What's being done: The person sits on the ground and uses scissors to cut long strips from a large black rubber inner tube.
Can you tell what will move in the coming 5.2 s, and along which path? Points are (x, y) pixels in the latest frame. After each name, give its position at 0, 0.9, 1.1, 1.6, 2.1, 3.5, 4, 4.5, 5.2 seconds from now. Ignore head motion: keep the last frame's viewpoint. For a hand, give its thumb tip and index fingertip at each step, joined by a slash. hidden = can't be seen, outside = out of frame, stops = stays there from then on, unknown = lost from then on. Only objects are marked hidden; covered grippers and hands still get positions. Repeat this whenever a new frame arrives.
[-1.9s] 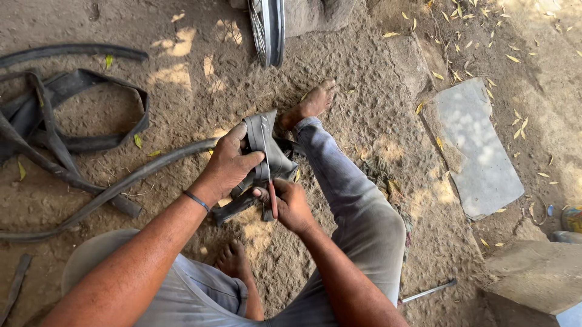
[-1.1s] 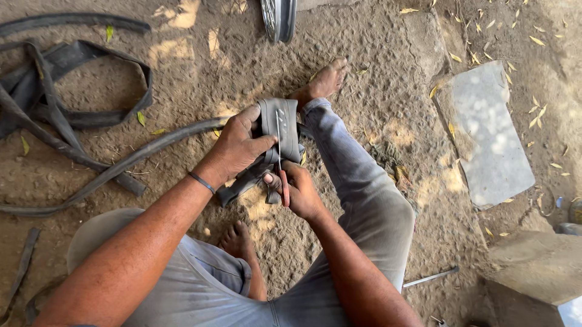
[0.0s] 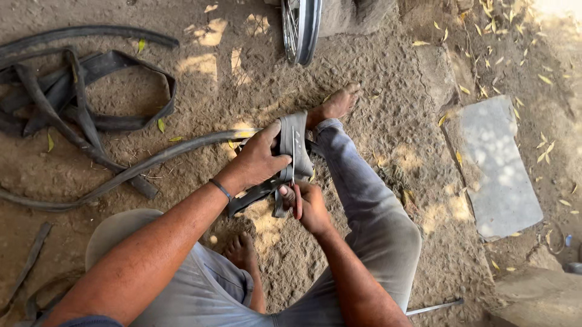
red-handled scissors: (295, 185) (300, 181) (301, 179) (306, 176) (299, 181) (288, 182) (289, 180) (289, 180) (284, 178)
wide black rubber inner tube piece: (295, 145) (298, 142) (299, 141) (307, 144) (299, 147) (292, 147) (295, 145) (294, 142) (288, 144)
left hand: (288, 159)/(291, 136) (291, 154)/(292, 132) (293, 155)/(293, 124) (293, 161)/(292, 126) (292, 154)/(295, 144) (286, 161)/(291, 137) (285, 153)/(289, 138) (283, 156)/(284, 128) (281, 157)/(287, 134)
right hand: (282, 186)/(287, 195) (286, 184)/(288, 190) (290, 182)/(288, 190) (288, 183)/(291, 189) (283, 184)/(286, 191) (271, 188)/(287, 196) (273, 189)/(283, 194) (271, 187)/(283, 192) (271, 181)/(280, 192)

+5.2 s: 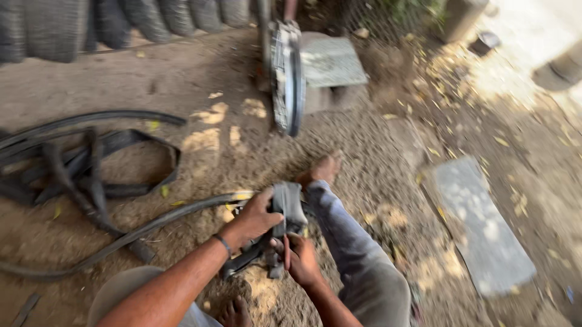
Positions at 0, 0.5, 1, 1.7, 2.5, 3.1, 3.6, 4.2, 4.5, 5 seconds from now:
red-handled scissors: (286, 236) (297, 240) (303, 235) (308, 228) (311, 232) (305, 233) (299, 241) (298, 241) (291, 235) (289, 237)
wide black rubber inner tube piece: (288, 205) (292, 204) (295, 205) (302, 205) (301, 209) (296, 206) (295, 207) (298, 205) (296, 203) (289, 202)
left hand: (282, 216)/(287, 197) (289, 218)/(289, 198) (292, 218)/(290, 193) (299, 221)/(296, 197) (298, 222)/(292, 197) (294, 217)/(296, 195) (287, 220)/(285, 190) (290, 221)/(287, 191) (288, 221)/(290, 203) (284, 215)/(288, 200)
right hand: (274, 239)/(282, 250) (285, 242)/(291, 256) (293, 236)/(296, 250) (298, 232)/(301, 243) (297, 233)/(302, 245) (297, 240)/(299, 247) (283, 245)/(290, 253) (280, 245)/(287, 248) (276, 241)/(288, 244) (273, 244)/(286, 242)

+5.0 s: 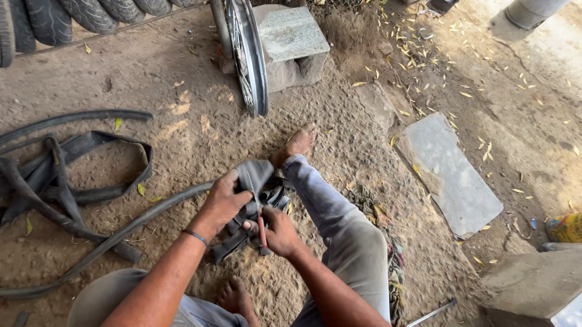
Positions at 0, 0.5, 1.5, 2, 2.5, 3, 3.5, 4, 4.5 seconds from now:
left hand: (250, 196)/(252, 181) (248, 198)/(250, 178) (246, 195)/(241, 172) (247, 196)/(244, 170) (249, 195)/(252, 178) (247, 197)/(249, 175) (249, 196)/(252, 171) (246, 191)/(251, 179) (246, 198)/(237, 175)

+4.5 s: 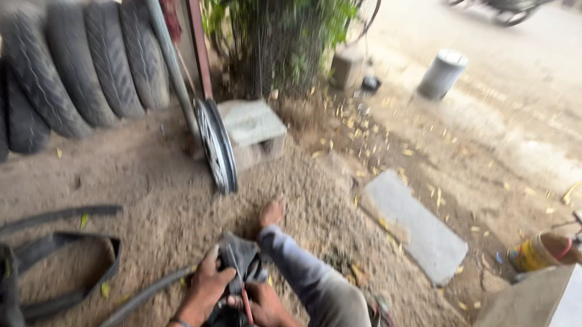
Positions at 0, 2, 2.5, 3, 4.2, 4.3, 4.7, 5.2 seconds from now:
red-handled scissors: (244, 291) hidden hidden (268, 290) stops
wide black rubber inner tube piece: (240, 257) hidden hidden (265, 252) (253, 256) stops

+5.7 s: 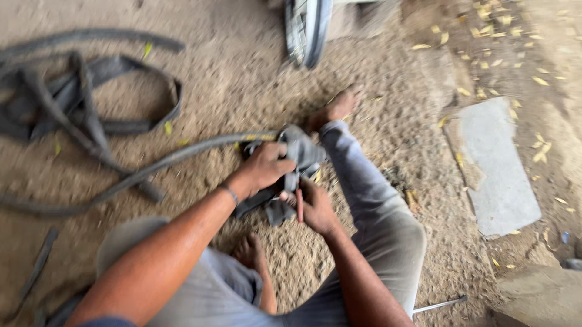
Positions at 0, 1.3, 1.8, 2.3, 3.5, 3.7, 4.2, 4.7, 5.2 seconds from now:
red-handled scissors: (299, 189) (298, 182) (293, 185) (294, 186) (296, 188) (291, 187) (289, 189) (294, 189) (285, 189)
wide black rubber inner tube piece: (300, 150) (301, 147) (295, 148) (297, 147) (296, 150) (291, 148) (288, 149) (293, 149) (280, 148)

